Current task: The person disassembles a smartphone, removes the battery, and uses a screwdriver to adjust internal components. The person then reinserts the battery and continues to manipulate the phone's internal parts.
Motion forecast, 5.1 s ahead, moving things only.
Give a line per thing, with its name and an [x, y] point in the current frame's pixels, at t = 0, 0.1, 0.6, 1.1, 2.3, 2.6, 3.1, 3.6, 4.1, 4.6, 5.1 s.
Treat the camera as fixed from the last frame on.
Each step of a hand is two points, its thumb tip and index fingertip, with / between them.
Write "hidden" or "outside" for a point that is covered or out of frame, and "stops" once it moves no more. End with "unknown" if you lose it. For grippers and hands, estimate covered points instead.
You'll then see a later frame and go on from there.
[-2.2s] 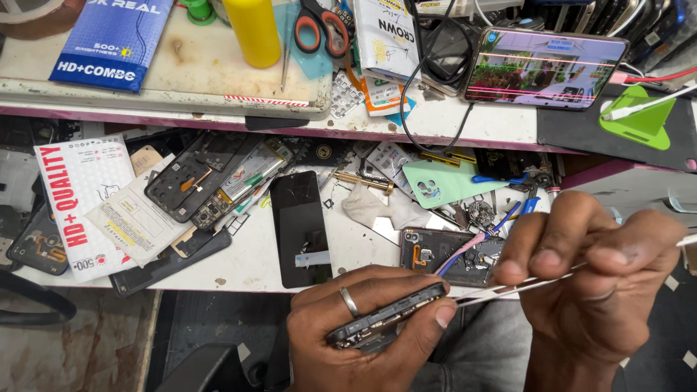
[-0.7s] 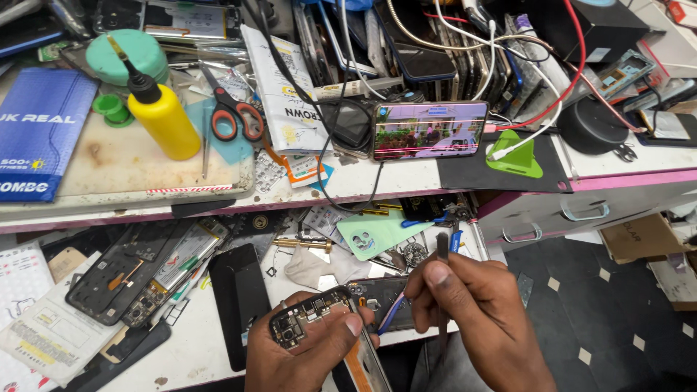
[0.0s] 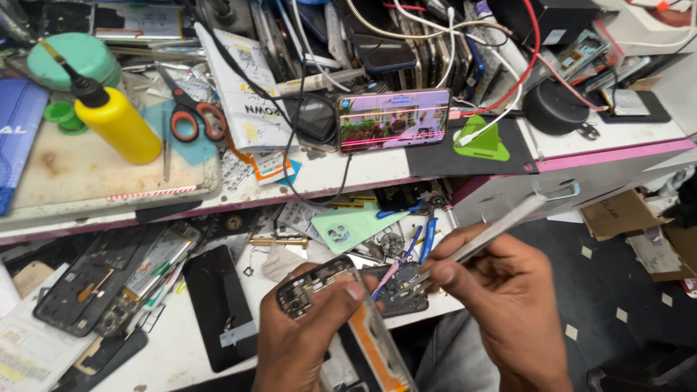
opened smartphone chassis: [351, 338] [356, 336] [358, 341] [355, 337] [329, 327] [326, 324] [331, 326] [341, 337] [333, 327] [333, 324] [340, 342]
metal tweezers: [479, 242] [478, 244] [482, 262] [480, 276] [492, 323] [493, 323] [490, 271] [471, 256] [422, 234] [385, 257] [381, 256]
left hand: [357, 287]/[352, 273] [363, 282]/[361, 265] [360, 281]/[364, 268] [355, 280]/[367, 275] [307, 254]/[323, 250] [304, 249]/[319, 247] [314, 253]/[328, 249] [341, 268]/[357, 259] [331, 270]/[346, 267] [341, 287]/[348, 281] [348, 278]/[356, 280]
right hand: [439, 261]/[437, 246] [442, 263]/[438, 257] [432, 275]/[429, 267] [422, 287]/[423, 275] [420, 340]/[426, 335] [422, 346]/[429, 341] [448, 290]/[450, 289] [412, 267]/[419, 260] [401, 260]/[392, 259] [367, 299]/[356, 281] [369, 301]/[357, 287]

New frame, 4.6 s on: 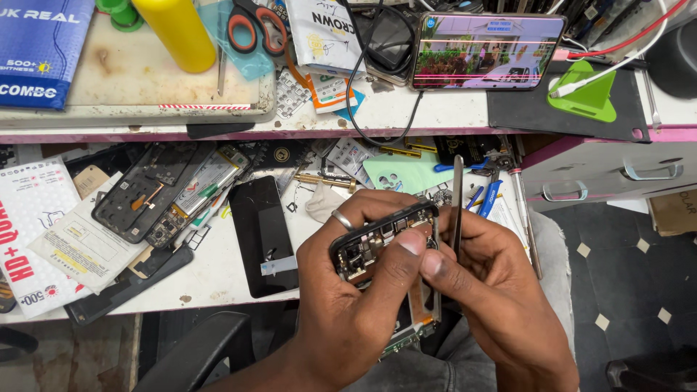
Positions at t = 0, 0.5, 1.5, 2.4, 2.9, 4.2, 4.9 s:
opened smartphone chassis: [390, 274] [390, 294] [387, 292] [388, 271] [388, 266] [388, 267] [376, 270]
metal tweezers: [456, 212] [446, 211] [435, 213] [438, 202] [438, 201] [429, 219] [531, 180]
left hand: [413, 235]/[419, 230] [417, 228]/[422, 232] [411, 232]/[417, 237] [415, 228]/[407, 214] [412, 233]/[406, 205] [412, 235]/[401, 213] [395, 242]/[389, 223]
right hand: [429, 255]/[414, 234] [425, 257]/[411, 241] [419, 256]/[404, 244] [425, 233]/[406, 225] [424, 227]/[404, 222] [419, 240]/[415, 233] [528, 177]/[505, 187]

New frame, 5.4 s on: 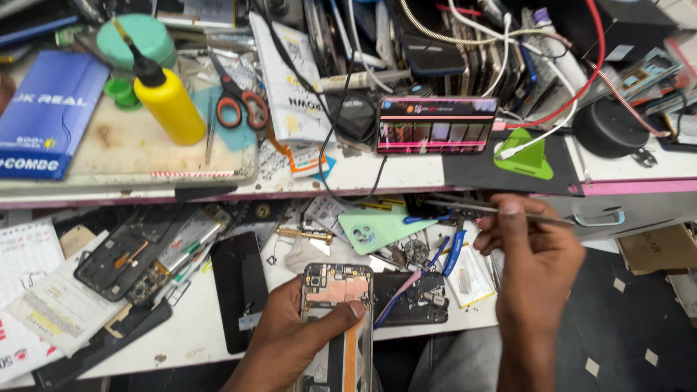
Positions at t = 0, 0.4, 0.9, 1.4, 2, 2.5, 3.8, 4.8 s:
opened smartphone chassis: [337, 338] [322, 340] [322, 341] [322, 341] [325, 337] [324, 336] [335, 328] [322, 309]
metal tweezers: [501, 212] [470, 238] [497, 228] [497, 221] [462, 219] [462, 219] [463, 213] [458, 214]
left hand: [356, 308]/[355, 287] [340, 303]/[337, 291] [342, 304]/[341, 299] [342, 306]/[339, 297] [343, 309]/[339, 296] [342, 309]/[338, 294] [336, 310]/[341, 288] [302, 285]/[305, 265]
right hand: [508, 205]/[496, 203] [474, 237]/[466, 233] [509, 234]/[511, 232] [505, 229]/[511, 225] [467, 231]/[473, 222] [462, 234]/[466, 218] [477, 218]/[481, 213] [497, 246]/[498, 244]

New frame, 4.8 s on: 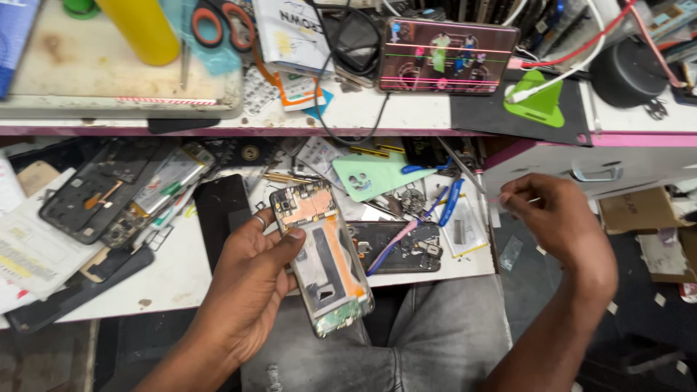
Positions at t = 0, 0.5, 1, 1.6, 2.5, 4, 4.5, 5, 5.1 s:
opened smartphone chassis: [321, 258] [353, 271] [385, 265] [388, 268] [387, 269] [405, 236] [390, 219] [401, 219] [403, 218]
silver phone battery with yellow edges: [464, 226] [464, 226] [464, 226] [464, 226] [473, 227] [449, 254] [439, 258] [424, 244] [421, 243]
left hand: [299, 232]/[302, 212] [340, 236]/[336, 218] [378, 231]/[373, 215] [384, 231]/[372, 217] [381, 233]/[377, 216] [389, 231]/[384, 193] [374, 219]/[377, 183] [385, 222]/[384, 185] [386, 224]/[384, 184]
right hand: [506, 199]/[506, 197] [467, 248]/[469, 219] [475, 240]/[490, 231] [505, 249]/[500, 238] [447, 242]/[487, 220] [460, 257]/[445, 243] [446, 257]/[420, 217] [438, 240]/[429, 241] [433, 240]/[427, 239]

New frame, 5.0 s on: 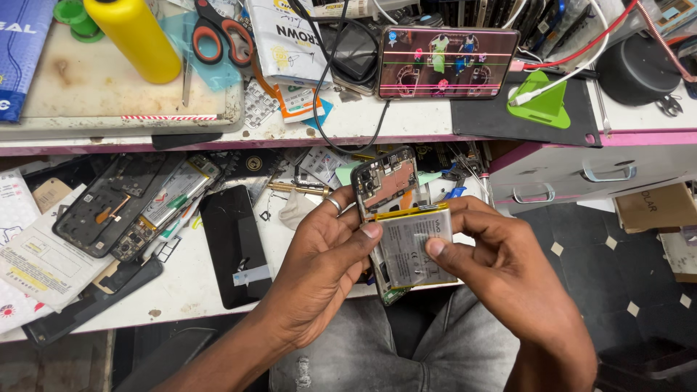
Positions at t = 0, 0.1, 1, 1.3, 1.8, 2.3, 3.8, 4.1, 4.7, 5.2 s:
opened smartphone chassis: [394, 223] [397, 222] [395, 221] [389, 221] [385, 220] [383, 224] [387, 230] [387, 230] [388, 229] [380, 230]
silver phone battery with yellow edges: [415, 248] [413, 247] [404, 244] [395, 245] [390, 241] [390, 243] [382, 250] [382, 250] [384, 248] [377, 250]
left hand: [377, 227]/[378, 189] [378, 229]/[378, 188] [381, 225]/[376, 185] [388, 235]/[383, 179] [377, 230]/[376, 180] [371, 231]/[372, 190] [385, 257]/[378, 213] stops
right hand: [432, 244]/[424, 244] [428, 244]/[422, 242] [415, 245]/[410, 239] [407, 248]/[408, 235] [401, 242]/[423, 222] [400, 237]/[411, 216] [402, 225]/[403, 190] [407, 223]/[404, 188] [406, 219]/[402, 190] [396, 216]/[393, 181]

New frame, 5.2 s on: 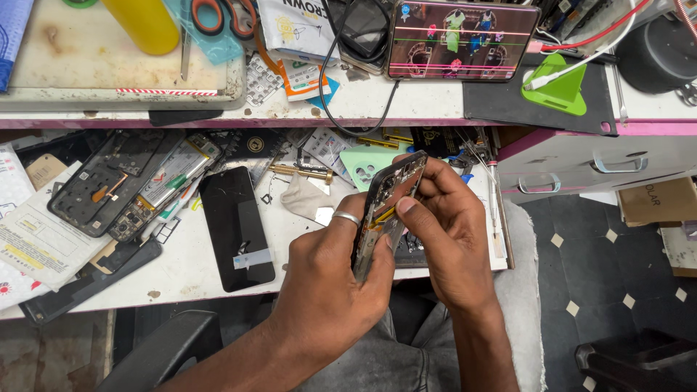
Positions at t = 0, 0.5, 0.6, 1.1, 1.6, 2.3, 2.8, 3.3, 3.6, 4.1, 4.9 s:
opened smartphone chassis: [384, 216] [396, 218] [396, 218] [393, 218] [376, 222] [365, 222] [354, 226] [345, 237] [352, 243] [348, 255] [320, 271]
silver phone battery with yellow edges: [381, 236] [392, 241] [392, 241] [391, 240] [372, 243] [360, 244] [353, 246] [345, 251] [353, 255] [351, 267] [320, 276]
slim precision screwdriver: [492, 198] [492, 198] [492, 198] [492, 198] [492, 198] [492, 198] [492, 198] [492, 198] [492, 198] [507, 199] [445, 184]
left hand: [388, 241]/[382, 200] [397, 250]/[389, 208] [399, 250]/[391, 208] [396, 247]/[388, 208] [384, 228]/[388, 194] [375, 213]/[376, 197] [366, 203]/[367, 187] [362, 202]/[363, 193] [368, 201]/[369, 194] [355, 206]/[362, 202] [325, 220]/[330, 214]
right hand: [401, 202]/[399, 165] [420, 211]/[420, 174] [421, 211]/[420, 174] [416, 204]/[412, 172] [393, 221]/[394, 168] [374, 229]/[383, 191] [363, 223]/[370, 191] [511, 197]/[522, 199] [485, 201]/[500, 202] [495, 206]/[498, 214] [437, 194]/[456, 162]

